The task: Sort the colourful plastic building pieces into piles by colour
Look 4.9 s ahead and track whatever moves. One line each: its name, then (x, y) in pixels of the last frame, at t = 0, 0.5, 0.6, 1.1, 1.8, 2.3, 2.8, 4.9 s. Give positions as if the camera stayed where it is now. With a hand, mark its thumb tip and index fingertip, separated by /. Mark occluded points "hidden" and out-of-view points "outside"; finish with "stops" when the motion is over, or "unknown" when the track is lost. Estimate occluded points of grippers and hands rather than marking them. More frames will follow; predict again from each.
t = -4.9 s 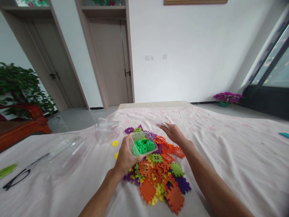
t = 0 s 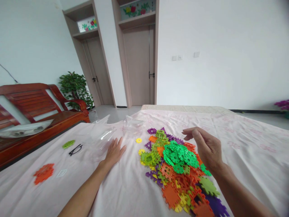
clear plastic box: (134, 125) (134, 125) (134, 125) (135, 125) (138, 129) stops
left hand: (125, 146)/(121, 139) (130, 135)/(123, 130) unknown
right hand: (193, 131)/(184, 133) (186, 132)/(179, 135) (184, 133)/(178, 135) (182, 132)/(176, 136) (160, 136)/(155, 131) (149, 132)/(144, 126) (151, 127)/(149, 118) (151, 126)/(150, 123)

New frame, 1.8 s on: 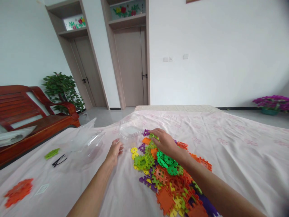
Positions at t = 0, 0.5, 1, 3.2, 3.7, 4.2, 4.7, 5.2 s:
bunch of green gear pieces: (169, 163) (169, 163) (169, 163) (169, 163) (169, 163) (169, 163) (165, 163) (151, 164)
clear plastic box: (130, 131) (130, 132) (130, 131) (131, 132) (122, 134) (114, 134) stops
heap of colourful building pieces: (172, 176) (172, 176) (172, 176) (172, 176) (172, 176) (172, 176) (170, 182) (166, 186)
right hand: (153, 138)/(148, 133) (141, 134)/(137, 128) (144, 128)/(141, 120) (144, 128)/(143, 125) (131, 131)/(129, 133) (133, 133)/(132, 132) (164, 148)/(163, 144) unknown

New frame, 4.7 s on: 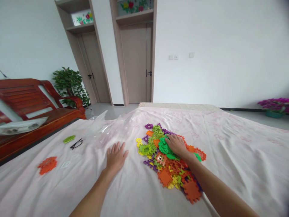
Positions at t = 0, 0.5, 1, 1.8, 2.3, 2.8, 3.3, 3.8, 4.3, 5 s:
bunch of green gear pieces: (167, 148) (155, 150) (146, 152) (146, 152) (142, 152) (144, 155) (145, 155) hidden hidden hidden
heap of colourful building pieces: (170, 161) (166, 163) (163, 165) (155, 165) (153, 164) (152, 166) (152, 167) (152, 155) (153, 149) (152, 156)
left hand: (127, 151)/(125, 144) (125, 150)/(123, 145) (126, 151)/(125, 145) (123, 151)/(121, 146) (131, 145)/(133, 143) (143, 138)/(144, 134) (138, 209)/(144, 159) (149, 164)/(146, 146) (147, 143)/(139, 133) (146, 144)/(142, 134)

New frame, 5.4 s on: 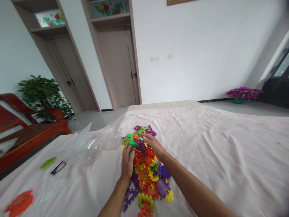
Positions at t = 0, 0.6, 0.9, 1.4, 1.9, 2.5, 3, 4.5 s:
small clear plastic tub: (77, 141) (77, 141) (77, 141) (77, 141) (77, 141) (77, 141) (70, 145) hidden
clear plastic lid: (84, 131) (84, 131) (84, 131) (84, 131) (84, 131) (84, 131) (77, 134) hidden
large clear plastic container: (82, 154) (82, 154) (82, 154) (82, 154) (82, 154) (82, 154) (74, 158) (61, 166)
heap of colourful building pieces: (144, 164) (145, 166) (143, 168) (143, 168) (140, 161) (137, 162) stops
left hand: (132, 150)/(133, 144) (133, 150)/(133, 144) (130, 147)/(134, 143) outside/(134, 171) (136, 169)/(129, 152) (93, 167)/(94, 159) (80, 169)/(85, 163) (113, 146)/(114, 144)
right hand: (143, 137)/(140, 136) (148, 149)/(148, 144) (138, 140)/(135, 140) (166, 196)/(151, 165) (149, 153)/(147, 145) (157, 155)/(152, 152) stops

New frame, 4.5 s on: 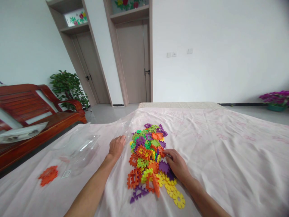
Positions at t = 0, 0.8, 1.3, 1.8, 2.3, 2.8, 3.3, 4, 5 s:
clear plastic box: (121, 130) (114, 131) stops
heap of colourful building pieces: (149, 159) (149, 159) (149, 159) (149, 159) (146, 157) (148, 156) (149, 161) (153, 153) (152, 147)
left hand: (124, 141)/(125, 138) (116, 147)/(117, 143) (124, 151)/(126, 147) (121, 165)/(122, 153) (138, 137)/(135, 131) (144, 132)/(142, 128) (139, 170)/(141, 143) (152, 160)/(148, 142) (154, 173)/(157, 157)
right hand: (168, 157)/(163, 154) (166, 155)/(163, 150) (159, 151)/(156, 147) (160, 152)/(158, 146) (159, 129)/(158, 128) (152, 130)/(151, 128) (164, 164)/(159, 142) (156, 154)/(156, 138) (159, 171)/(154, 161)

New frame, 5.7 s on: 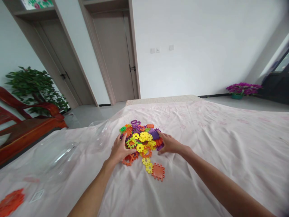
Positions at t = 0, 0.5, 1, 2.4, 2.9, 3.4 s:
left hand: (135, 149)/(127, 133) (140, 144)/(135, 133) unknown
right hand: (159, 153)/(156, 131) (149, 143)/(146, 128) (143, 127)/(144, 116) (154, 137)/(154, 129) (150, 142)/(150, 130) (147, 136)/(148, 125)

